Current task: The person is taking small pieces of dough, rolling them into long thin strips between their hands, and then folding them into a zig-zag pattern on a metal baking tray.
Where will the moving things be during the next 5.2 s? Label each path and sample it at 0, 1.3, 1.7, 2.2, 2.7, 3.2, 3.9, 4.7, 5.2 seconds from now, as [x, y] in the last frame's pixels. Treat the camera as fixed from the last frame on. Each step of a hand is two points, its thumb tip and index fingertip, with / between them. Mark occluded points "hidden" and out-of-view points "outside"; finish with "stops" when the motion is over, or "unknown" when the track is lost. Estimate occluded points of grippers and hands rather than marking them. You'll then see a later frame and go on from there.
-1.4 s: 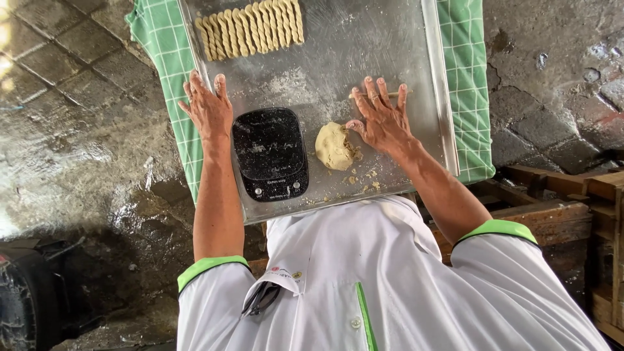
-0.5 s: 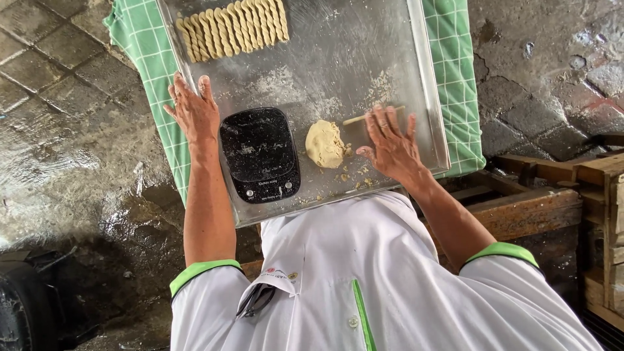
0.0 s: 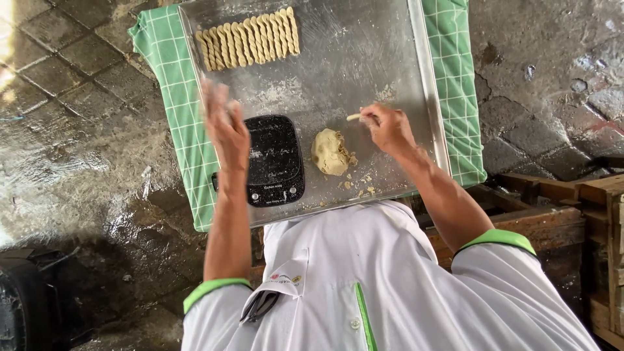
thin dough strip: [373, 114] [338, 151] [347, 155] [342, 156] [344, 154] [345, 154] [343, 154] [344, 160] [348, 162]
left hand: [234, 101]/[228, 91] [334, 154]/[338, 146] [333, 151]/[337, 146] [334, 152]/[335, 149] [333, 158]/[335, 154] [330, 156]/[331, 157] [338, 159]/[340, 157] stops
right hand: [363, 115]/[365, 115] [340, 155]/[340, 142] [341, 166]/[343, 148] [341, 161]/[344, 155] [345, 152]/[351, 152] [349, 150]/[354, 149] [349, 161]/[345, 156] [348, 163]/[352, 148] [348, 165]/[349, 161]

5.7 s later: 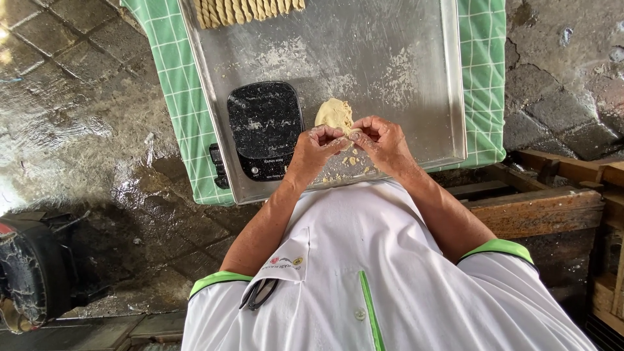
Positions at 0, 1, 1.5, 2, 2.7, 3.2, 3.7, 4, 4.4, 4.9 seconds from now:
thin dough strip: [351, 135] [352, 136] [353, 136] [355, 135] [352, 130] [355, 116] [344, 66] outside outside outside
left hand: [349, 140]/[344, 135] [350, 140]/[347, 134] [349, 137]/[349, 132] [351, 138]/[350, 131] [342, 128]/[347, 122] [346, 138]/[340, 120] [339, 96]/[341, 88] [317, 25]/[319, 23] [309, 8]/outside [306, 26]/[312, 12]
right hand: [351, 134]/[354, 127] [356, 133]/[357, 132] [359, 136]/[357, 133] [359, 134]/[359, 134] [355, 127]/[356, 124] [362, 106]/[363, 105] [349, 49]/[353, 49] outside outside outside

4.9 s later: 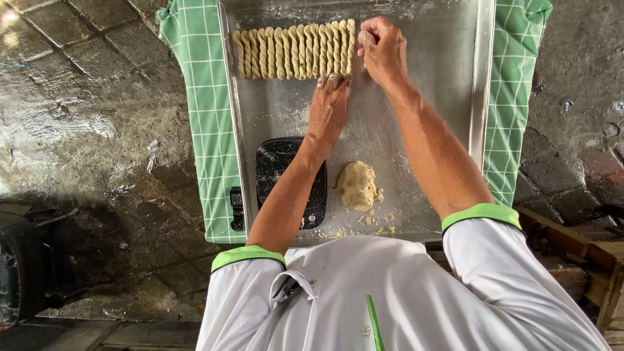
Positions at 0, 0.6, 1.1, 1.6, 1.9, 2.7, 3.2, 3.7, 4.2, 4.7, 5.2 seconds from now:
left hand: [341, 90]/[349, 78] [322, 140]/[325, 123] [311, 158]/[312, 148] [322, 185]/[322, 175] [314, 188]/[313, 178] [319, 191]/[319, 180] [319, 186]/[321, 176] [338, 149]/[339, 134] [337, 147]/[338, 133] [336, 152]/[337, 138] [343, 169]/[343, 153]
right hand: [363, 33]/[358, 32] [350, 73]/[350, 73] [358, 83]/[354, 83] [353, 82]/[356, 81] [349, 70]/[350, 69] [345, 82]/[353, 69] [346, 75]/[351, 71] [356, 27]/[341, 11] [358, 25]/[344, 17] [360, 31]/[352, 15] [358, 46]/[353, 19]

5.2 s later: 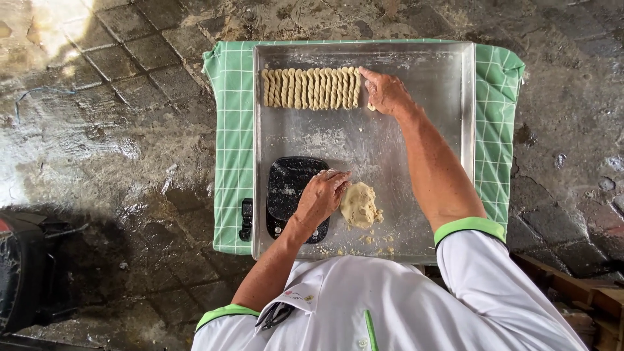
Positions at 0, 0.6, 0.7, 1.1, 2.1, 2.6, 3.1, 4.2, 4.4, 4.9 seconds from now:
small dough piece: hidden hidden hidden hidden hidden hidden [377, 209] [379, 207] [370, 209] [354, 203]
left hand: [348, 185]/[349, 171] [338, 199]/[343, 191] [338, 200]/[343, 192] [361, 228]/[368, 220] [373, 251]/[377, 235] [358, 229]/[361, 209] [359, 227]/[362, 209] [376, 218]/[378, 196] [366, 212]/[369, 201] [357, 209]/[359, 195]
right hand: [366, 86]/[363, 65] [356, 103]/[364, 101] [357, 101]/[365, 102] [368, 140]/[365, 131] [379, 208]/[378, 203] [369, 224]/[374, 210] [379, 209]/[371, 203] [383, 205]/[381, 199] [383, 211]/[377, 206] [376, 198]/[373, 194]

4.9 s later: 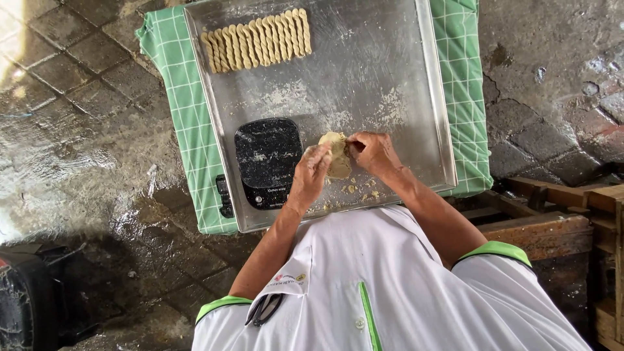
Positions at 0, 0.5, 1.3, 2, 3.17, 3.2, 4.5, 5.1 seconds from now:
small dough piece: [327, 152] [324, 154] [330, 151] [293, 153] [334, 163] [334, 160] [335, 162] [340, 167]
left hand: [329, 157]/[330, 143] [327, 161]/[323, 146] [327, 151]/[330, 147] [295, 152]/[294, 145] [340, 170]/[334, 157] [339, 168]/[333, 156] [334, 172]/[331, 153] [338, 167]/[339, 167]
right hand: [352, 145]/[348, 142] [346, 136]/[345, 132] [332, 158]/[333, 144] [330, 165]/[325, 138] [342, 161]/[341, 157] [341, 161]/[340, 157] [340, 167]/[343, 155] [343, 168]/[345, 163]

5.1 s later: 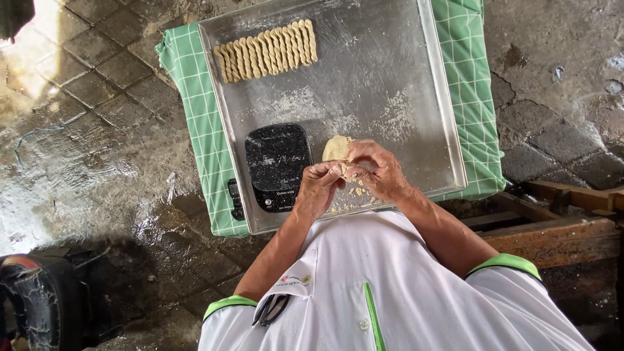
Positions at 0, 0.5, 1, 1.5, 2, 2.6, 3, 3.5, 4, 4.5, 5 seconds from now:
small dough piece: [344, 169] [349, 164] [351, 170] [349, 159] [346, 156] [349, 151] [350, 164] [351, 147] [351, 148] [352, 151] [352, 164]
left hand: [343, 169]/[343, 169] [344, 162]/[350, 169] [345, 166]/[346, 173] [346, 154]/[351, 166] [343, 156]/[343, 152] [346, 151]/[346, 145] [344, 152]/[347, 162] [348, 150]/[347, 146] [349, 153]/[347, 140] [347, 154]/[347, 141] [347, 157]/[350, 163]
right hand: [346, 169]/[348, 164] [345, 172]/[349, 156] [349, 177]/[351, 165] [345, 172]/[352, 153] [355, 155]/[352, 152] [346, 156]/[351, 147] [348, 171]/[351, 153] [356, 152]/[359, 139] [360, 146]/[359, 142] [365, 144]/[363, 141] [351, 167]/[354, 144]

